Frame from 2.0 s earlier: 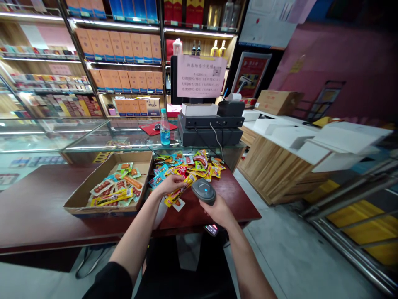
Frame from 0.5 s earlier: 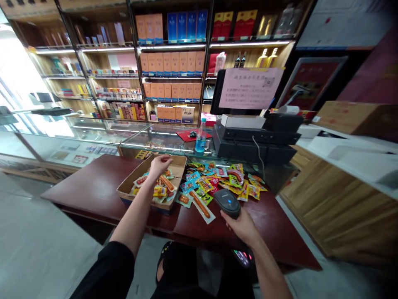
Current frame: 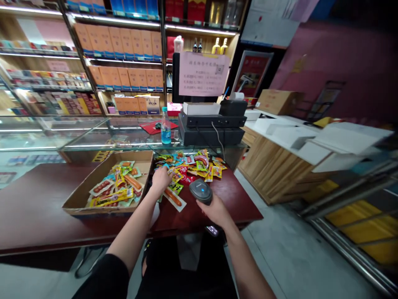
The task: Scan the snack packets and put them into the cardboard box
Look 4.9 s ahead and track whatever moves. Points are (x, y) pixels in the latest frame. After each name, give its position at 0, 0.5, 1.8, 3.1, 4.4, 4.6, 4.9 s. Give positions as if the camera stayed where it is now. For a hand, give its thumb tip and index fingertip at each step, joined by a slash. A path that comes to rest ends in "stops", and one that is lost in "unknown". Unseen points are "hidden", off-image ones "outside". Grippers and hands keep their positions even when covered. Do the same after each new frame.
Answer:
small yellow snack packet: (177, 176) (177, 174) (188, 184) hidden hidden hidden hidden
small green snack packet: (176, 188) (176, 188) (176, 188) (176, 188) (182, 182) stops
left hand: (175, 172)/(169, 171) (179, 177)/(173, 174) (187, 188)/(187, 184) (163, 175)/(162, 172) (187, 183)/(180, 180) (186, 185)/(182, 181) (186, 186)/(185, 182)

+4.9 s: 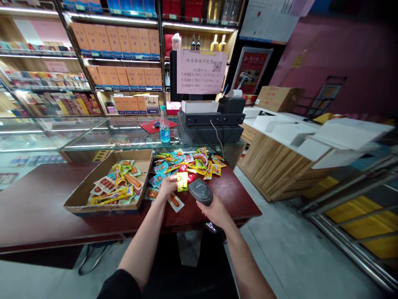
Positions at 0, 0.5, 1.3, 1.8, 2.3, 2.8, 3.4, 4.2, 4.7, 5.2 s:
gray handheld barcode scanner: (201, 192) (201, 193) (191, 186) (202, 189) (210, 192) (204, 195) (204, 193) (196, 188) (201, 190) (205, 194)
red snack packet: (191, 176) (191, 176) (191, 176) (191, 176) (188, 174) (188, 177) (187, 178) (119, 170) (139, 175) (139, 175)
right hand: (198, 200)/(197, 197) (197, 202)/(197, 197) (186, 195)/(190, 195) (198, 196)/(199, 193) (206, 200)/(206, 195) (201, 202)/(201, 198) (198, 200)/(200, 203) (190, 195)/(194, 199) (196, 197)/(199, 198) (200, 201)/(201, 198)

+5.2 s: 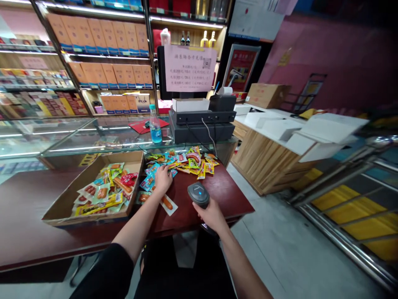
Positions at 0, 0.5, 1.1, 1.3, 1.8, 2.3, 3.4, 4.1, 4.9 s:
gray handheld barcode scanner: (198, 194) (197, 196) (193, 197) (189, 199) (188, 202) (185, 195) (203, 198) (199, 197) (196, 199)
long yellow snack packet: (178, 167) (173, 182) (167, 172) (166, 171) (167, 171) (89, 160) (111, 172) stops
left hand: (171, 172)/(170, 167) (176, 185)/(170, 181) (173, 174)/(168, 174) (174, 174)/(168, 174) (175, 174)/(169, 174) (108, 166)/(104, 165) (180, 183)/(169, 182) (177, 186)/(173, 183) (181, 188)/(178, 184)
right hand: (194, 203)/(195, 199) (193, 203)/(193, 199) (189, 206)/(189, 200) (186, 209)/(186, 202) (185, 212)/(185, 206) (180, 204)/(182, 203) (198, 206)/(198, 202) (194, 206)/(194, 200) (192, 207)/(191, 202)

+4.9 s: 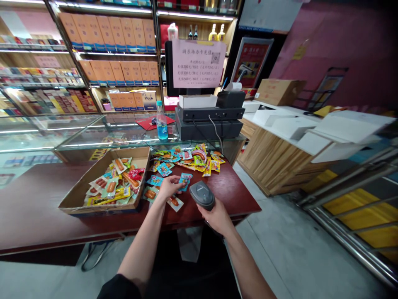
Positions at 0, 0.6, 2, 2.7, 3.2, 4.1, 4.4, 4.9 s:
gray handheld barcode scanner: (202, 195) (194, 191) (208, 197) (204, 198) (204, 199) (193, 189) (201, 190) (215, 194)
small blue snack packet: (185, 182) (128, 160) hidden hidden hidden hidden hidden hidden
small blue snack packet: (166, 185) (166, 185) (175, 184) (188, 187) (188, 186) hidden hidden hidden
left hand: (187, 184)/(184, 180) (134, 164)/(131, 161) (175, 186)/(172, 180) (188, 188)/(187, 182) (189, 185)/(186, 181) (122, 167)/(118, 164) (158, 169)/(153, 165) (168, 189)/(173, 187)
right hand: (198, 203)/(196, 198) (189, 199)/(191, 198) (203, 204)/(203, 198) (200, 206)/(199, 200) (200, 208)/(198, 201) (188, 197)/(192, 199) (196, 199)/(199, 199) (210, 201)/(210, 199)

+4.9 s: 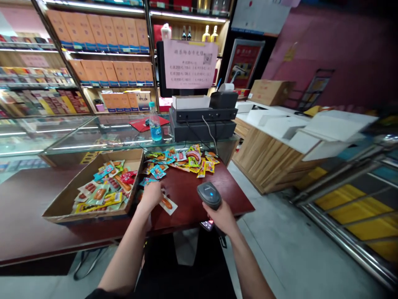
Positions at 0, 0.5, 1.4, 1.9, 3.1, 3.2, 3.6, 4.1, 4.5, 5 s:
gray handheld barcode scanner: (209, 195) (205, 194) (202, 189) (200, 188) (198, 191) (200, 192) (202, 193) (201, 194) (200, 194) (195, 190)
long sausage packet with yellow back: (165, 202) (175, 186) (180, 184) (175, 183) (119, 173) stops
small blue snack packet: (158, 172) (158, 172) (158, 172) (158, 172) (158, 172) (158, 172) (164, 173) (174, 185) (175, 183) (175, 178)
left hand: (162, 191)/(167, 189) (167, 189)/(169, 188) (185, 184)/(182, 179) (179, 182)/(176, 177) (166, 177)/(163, 168) (167, 179)/(162, 168) (167, 176)/(166, 175) (173, 183)/(169, 181) (176, 184)/(170, 182) (177, 179)/(174, 174)
right hand: (204, 202)/(204, 200) (200, 203)/(200, 201) (197, 197)/(196, 194) (194, 197)/(195, 193) (192, 199)/(193, 195) (195, 200)/(195, 196) (197, 201)/(197, 198) (196, 202)/(196, 198) (195, 202)/(195, 198) (190, 198)/(190, 192)

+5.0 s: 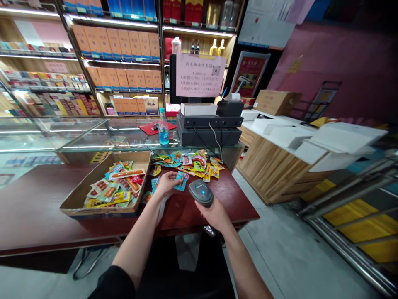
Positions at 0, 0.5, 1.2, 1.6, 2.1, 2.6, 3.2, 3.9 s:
gray handheld barcode scanner: (201, 194) (196, 193) (184, 189) (195, 192) (206, 196) (206, 196) (203, 199) (184, 192)
small green snack packet: (171, 180) (171, 180) (171, 180) (171, 180) (177, 182) (184, 182) (186, 180) (128, 168)
left hand: (183, 182)/(180, 177) (181, 180)/(175, 175) (148, 173)/(146, 169) (174, 186)/(171, 176) (177, 186)/(176, 185) (185, 181)/(184, 180) (185, 180)/(183, 178) (121, 163)/(118, 160)
right hand: (196, 201)/(196, 195) (191, 200)/(191, 196) (179, 197)/(181, 194) (191, 199)/(192, 194) (201, 203)/(201, 199) (202, 204)/(201, 200) (199, 207)/(198, 202) (180, 201)/(181, 198)

